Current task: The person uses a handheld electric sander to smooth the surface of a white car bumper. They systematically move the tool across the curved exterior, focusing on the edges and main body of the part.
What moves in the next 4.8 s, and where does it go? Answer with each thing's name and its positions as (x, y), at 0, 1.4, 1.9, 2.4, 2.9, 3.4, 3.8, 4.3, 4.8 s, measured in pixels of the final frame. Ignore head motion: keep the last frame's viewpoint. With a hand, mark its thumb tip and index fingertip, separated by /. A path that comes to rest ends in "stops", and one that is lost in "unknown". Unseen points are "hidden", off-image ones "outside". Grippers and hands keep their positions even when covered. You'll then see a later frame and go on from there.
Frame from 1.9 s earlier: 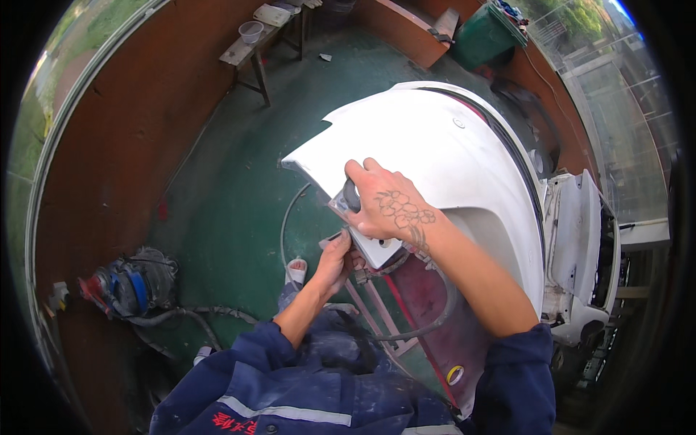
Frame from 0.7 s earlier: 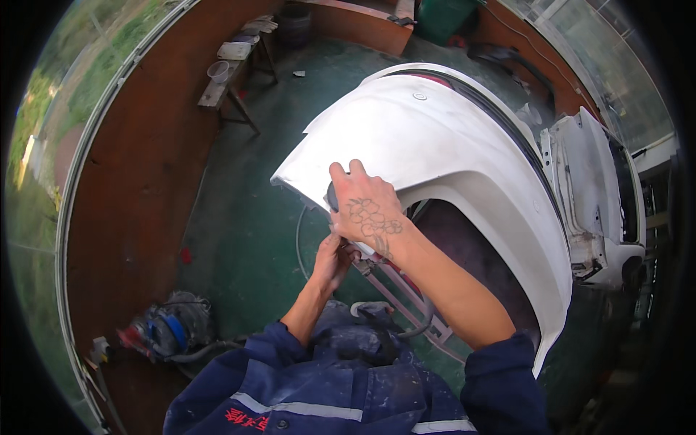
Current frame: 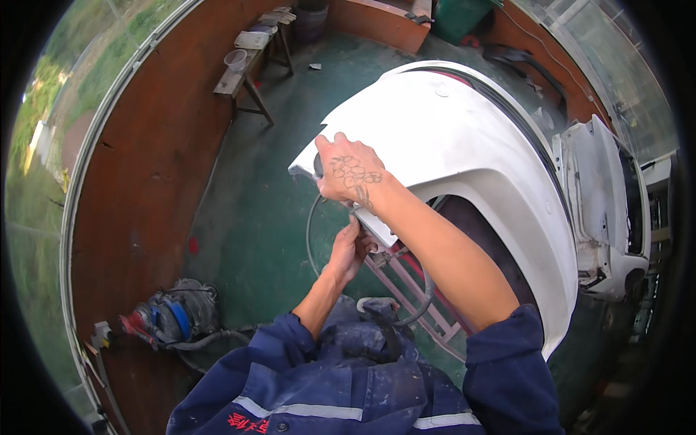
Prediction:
handheld blue-gray sander with hose: (321, 166) (337, 170) (342, 181) (501, 165) (496, 163) (476, 158) (471, 161) (464, 169) (545, 215)
left hand: (351, 215)/(370, 223) (351, 219)/(368, 222) (343, 219)/(362, 222) (358, 245)/(360, 256) (352, 217)/(359, 224) (371, 229)/(377, 239) (374, 230)/(381, 241) (369, 230)/(375, 239) (376, 249)/(380, 256)
right hand: (327, 180)/(330, 153) (344, 184)/(343, 154) (350, 199)/(349, 167) (495, 181)/(507, 160) (489, 176)/(507, 157) (464, 170)/(484, 147) (463, 176)/(480, 151) (457, 193)/(470, 165) (535, 222)/(555, 216)

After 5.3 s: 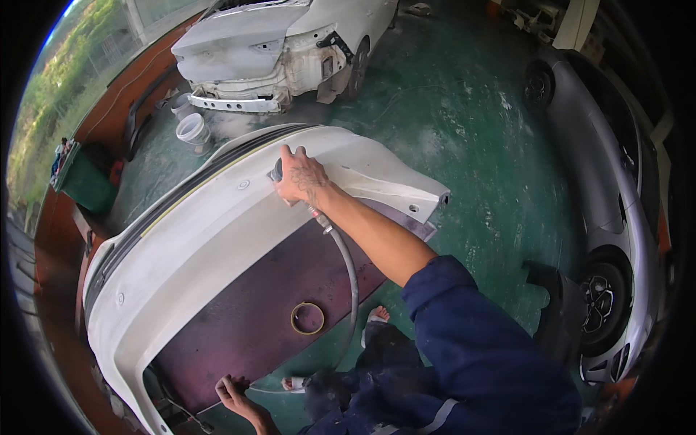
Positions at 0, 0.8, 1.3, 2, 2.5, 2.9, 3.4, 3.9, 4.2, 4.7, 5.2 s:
handheld blue-gray sander with hose: (278, 173) (437, 195) (399, 186) (400, 184) (398, 182) (436, 187) (418, 185) (447, 189) (445, 185) (437, 192) (447, 194)
left hand: (224, 380)/(229, 377) (393, 239)/(399, 243) (411, 226)/(414, 235) (423, 217)/(421, 224) (422, 218)/(419, 226) (423, 219)/(419, 223) (411, 216)/(408, 219) (395, 218)/(401, 225) (394, 221)/(399, 226) (394, 222)/(388, 231) (387, 223)/(383, 230)
right hand: (278, 183)/(290, 156) (442, 209)/(436, 189) (401, 210)/(392, 203) (416, 198)/(407, 204) (407, 207)/(403, 206) (454, 203)/(445, 204) (427, 190)/(413, 176) (445, 191)/(445, 178) (446, 186)/(443, 174) (433, 188)/(435, 179) (445, 196)/(451, 185)

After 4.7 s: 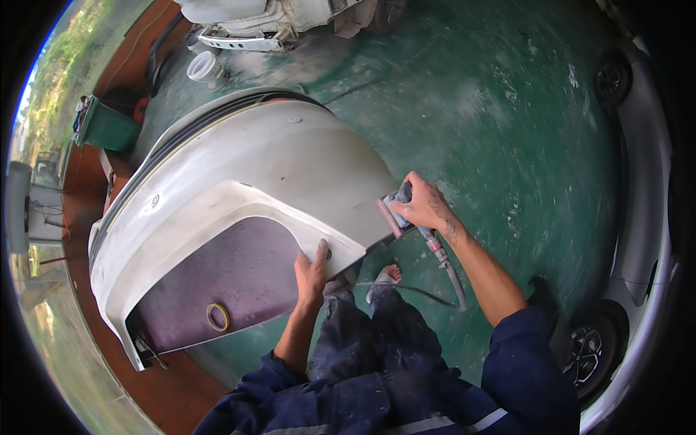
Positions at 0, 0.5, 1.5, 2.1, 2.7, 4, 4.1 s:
handheld blue-gray sander with hose: (399, 210) (406, 223) (385, 256) (326, 291) (345, 276) (423, 216) (423, 215)
left hand: (321, 241)/(322, 244) (312, 241)/(314, 242) (313, 261)/(311, 231) (306, 245)/(321, 248) (301, 242)/(317, 238) (296, 275)/(274, 252) (296, 275)/(274, 253)
right hand: (392, 204)/(406, 187) (402, 226)/(419, 209) (374, 263)/(406, 252) (319, 304)/(340, 294) (329, 293)/(358, 279) (420, 218)/(436, 215) (419, 217)/(437, 213)

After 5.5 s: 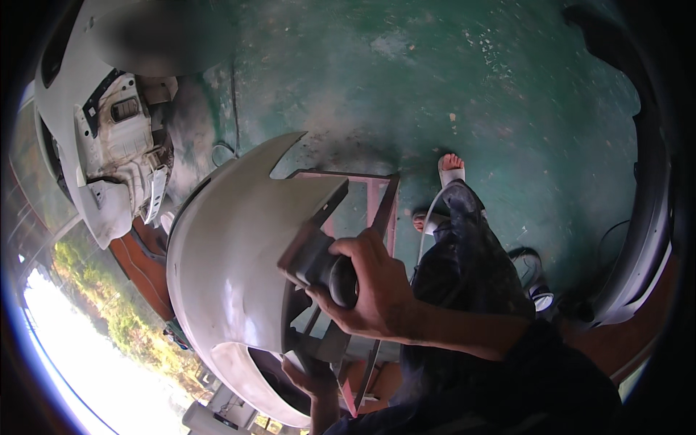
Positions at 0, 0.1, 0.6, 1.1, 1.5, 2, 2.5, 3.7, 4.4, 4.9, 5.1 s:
handheld blue-gray sander with hose: (320, 268) (342, 221) (374, 168) (318, 227) (345, 178) (338, 167) (334, 170) (258, 263) (273, 311) (279, 313) (273, 314)
left hand: (324, 352)/(290, 350) (327, 353)/(292, 352) (321, 351)/(288, 351) (335, 352)/(292, 352) (333, 351)/(300, 355) (342, 356)/(303, 361) (344, 358)/(303, 360) (324, 330)/(325, 318) (327, 298)/(324, 284) (321, 341)/(322, 323) (323, 317)/(325, 302)
right hand: (320, 285)/(339, 239) (335, 240)/(358, 201) (369, 158)/(389, 143) (325, 235)/(333, 191) (325, 178)/(337, 151) (320, 171)/(330, 147) (319, 173)/(327, 147) (266, 275)/(241, 243) (285, 326)/(254, 295) (296, 311)/(262, 309) (283, 310)/(252, 308)

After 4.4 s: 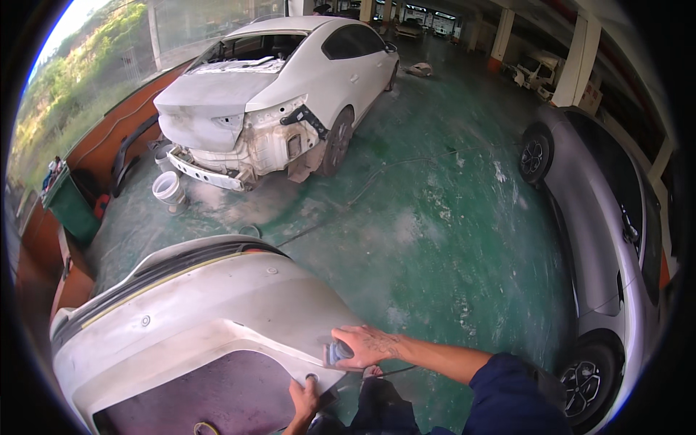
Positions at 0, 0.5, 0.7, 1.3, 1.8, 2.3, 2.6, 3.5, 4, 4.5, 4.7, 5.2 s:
handheld blue-gray sander with hose: (338, 352) (323, 357) (317, 354) (296, 344) (315, 308) (262, 306) (261, 296) (283, 305) (284, 305) (283, 306) (266, 298) (257, 304)
left hand: (309, 378)/(305, 372) (310, 390)/(302, 386) (307, 383)/(301, 380) (313, 379)/(308, 386) (315, 380)/(311, 388) (319, 380)/(313, 388) (321, 376)/(316, 386) (324, 372)/(320, 381) stops
right hand: (336, 363)/(333, 338) (337, 363)/(313, 346) (328, 358)/(304, 340) (315, 348)/(293, 334) (324, 316)/(311, 301) (274, 317)/(263, 296) (269, 310)/(263, 287) (289, 316)/(282, 293) (292, 317)/(284, 294) (291, 320)/(284, 297) (271, 310)/(268, 287) (260, 313)/(256, 290)

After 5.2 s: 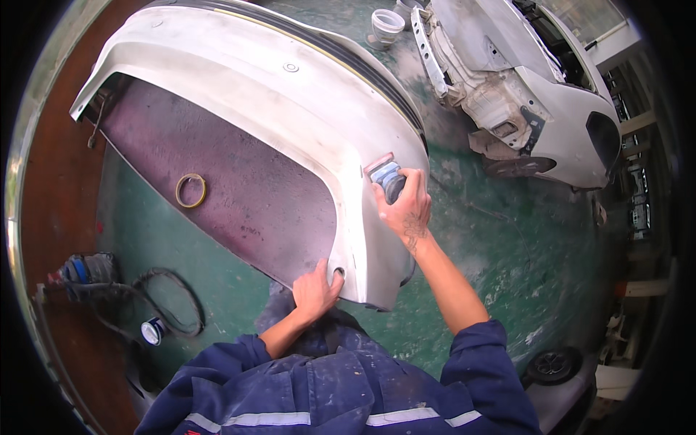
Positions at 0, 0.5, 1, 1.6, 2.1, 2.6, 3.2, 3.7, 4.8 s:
handheld blue-gray sander with hose: (387, 178) (385, 184) (394, 207) (394, 203) (413, 196) (386, 180) (369, 174) (372, 234) (370, 223)
left hand: (338, 272)/(324, 271) (338, 274)/(324, 271) (336, 272)/(321, 270) (334, 271)/(319, 268) (332, 271)/(317, 269) (325, 272)/(311, 270) (329, 270)/(315, 268) (332, 271)/(318, 269) (324, 268)/(310, 263)
right hand: (379, 186)/(403, 171) (377, 197)/(400, 179) (387, 219)/(407, 201) (386, 216)/(407, 201) (405, 209)/(423, 189) (384, 197)/(398, 173) (368, 194)/(380, 165) (372, 247)/(380, 219) (369, 241)/(380, 215)

